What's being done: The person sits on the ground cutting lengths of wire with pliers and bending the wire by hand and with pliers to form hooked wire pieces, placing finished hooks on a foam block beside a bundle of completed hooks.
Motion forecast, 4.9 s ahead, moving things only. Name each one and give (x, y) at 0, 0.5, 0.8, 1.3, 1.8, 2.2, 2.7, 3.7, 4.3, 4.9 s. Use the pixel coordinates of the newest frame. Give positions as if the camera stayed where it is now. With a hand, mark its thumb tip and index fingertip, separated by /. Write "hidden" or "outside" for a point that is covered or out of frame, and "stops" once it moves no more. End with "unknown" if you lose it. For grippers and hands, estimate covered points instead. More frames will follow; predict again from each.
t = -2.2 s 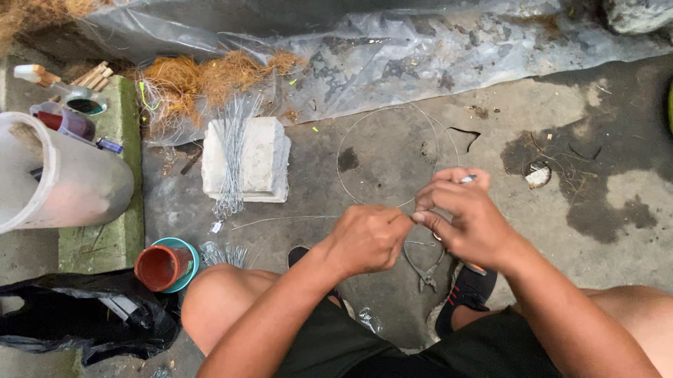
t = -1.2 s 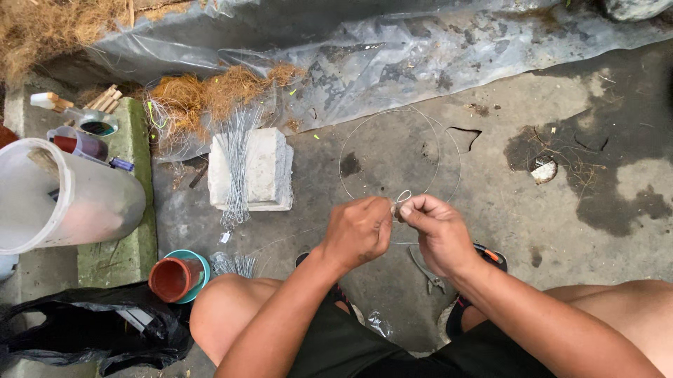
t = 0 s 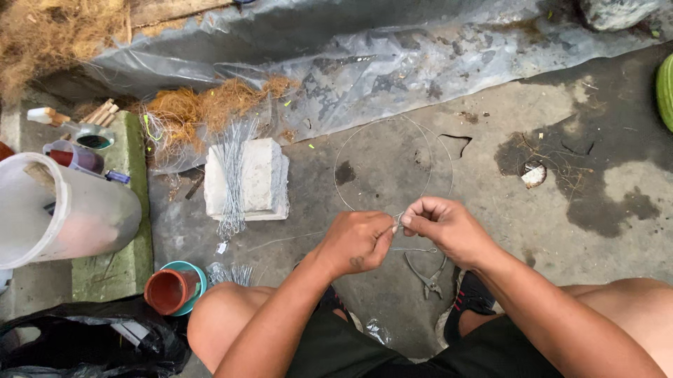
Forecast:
left hand: (389, 231)/(386, 233) (391, 228)/(398, 214) (395, 228)/(395, 224) (399, 222)/(395, 228) (399, 231)/(386, 226) (396, 231)/(388, 229) (397, 235)/(386, 232) (400, 216)/(393, 232) (400, 226)/(402, 211) (399, 217)/(402, 223)
right hand: (407, 216)/(404, 221) (406, 212)/(403, 219) (407, 219)/(405, 222) (404, 221)/(402, 223) (405, 218)/(402, 228) (405, 218)/(403, 227) (405, 221)/(403, 230) (402, 229)/(404, 227) (411, 215)/(409, 220) (408, 222)/(410, 221)

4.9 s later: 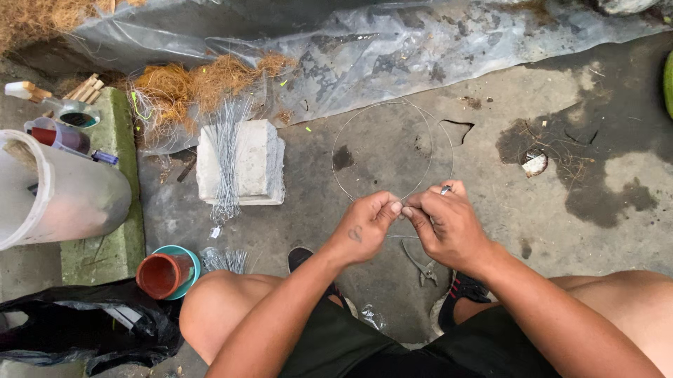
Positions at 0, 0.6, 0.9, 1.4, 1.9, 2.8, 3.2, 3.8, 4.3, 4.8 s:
thin wire strands with hooked end: (402, 207) (407, 208) (407, 213) (408, 211) (409, 205) (408, 206) (407, 208) (415, 212) (367, 182) (346, 167)
left hand: (398, 205)/(400, 212) (404, 219)/(402, 209) (406, 221)/(399, 216) (406, 213)/(403, 215) (405, 212)/(404, 203) (405, 211)/(404, 209) (404, 213)/(404, 210) (410, 216)/(426, 225) (371, 173)/(386, 173) (346, 161)/(354, 159)
right hand: (407, 211)/(410, 210) (414, 204)/(413, 212) (412, 209)/(412, 214) (412, 213)/(413, 213) (414, 202)/(418, 205) (413, 204)/(416, 202) (412, 207)/(415, 207) (427, 204)/(430, 204) (415, 196)/(408, 183) (416, 262)/(413, 253)

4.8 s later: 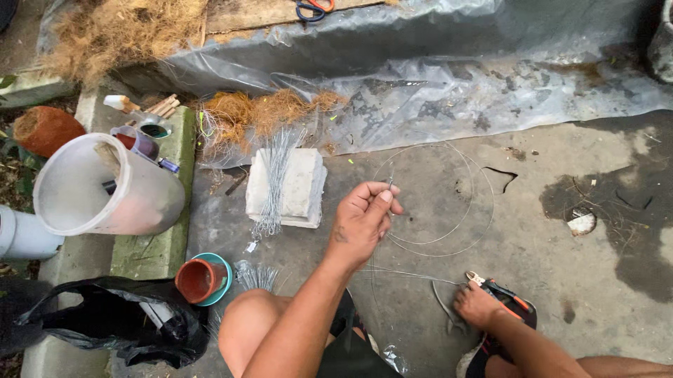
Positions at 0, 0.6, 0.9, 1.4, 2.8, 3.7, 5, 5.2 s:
thin wire strands with hooked end: (386, 200) (385, 193) (394, 196) (415, 216) (447, 250) (444, 240) (448, 265) (447, 266)
gray metal pliers: (452, 317) (437, 265) (525, 217) (502, 213) (488, 226) (492, 229) (466, 263) (464, 264)
left hand: (387, 194)/(395, 193) (385, 191)/(394, 187) (395, 197)/(403, 195) (412, 220)/(422, 226) (441, 257)/(443, 251) (438, 246)/(439, 237) (444, 263)/(443, 278) (443, 264)/(441, 280)
right hand: (443, 304)/(441, 295) (428, 265)/(413, 244) (508, 236)/(501, 195) (485, 243)/(482, 197) (461, 242)/(460, 225) (470, 232)/(464, 221) (470, 261)/(458, 228) (469, 261)/(455, 230)

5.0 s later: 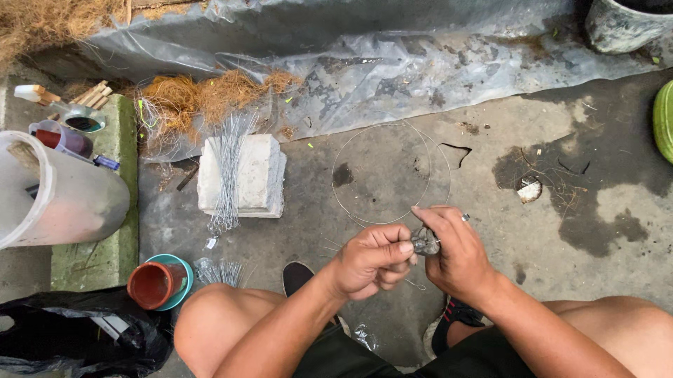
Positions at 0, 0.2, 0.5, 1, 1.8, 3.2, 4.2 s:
thin wire strands with hooked end: (410, 246) (410, 247) (410, 248) (413, 251) (409, 237) (409, 235) (404, 222)
gray metal pliers: (426, 243) (424, 244) (424, 244) (427, 246) (423, 236) (421, 236) (416, 229)
left hand: (406, 244)/(406, 259) (405, 245)/(404, 261) (405, 247)/(405, 261) (410, 253)/(413, 264) (409, 242)/(409, 246) (408, 241)/(407, 235) (401, 231)/(399, 222)
right hand: (432, 239)/(418, 208) (430, 239)/(415, 210) (427, 240)/(416, 212) (419, 243)/(417, 213) (424, 236)/(410, 202) (417, 238)/(406, 213) (409, 234)/(400, 229)

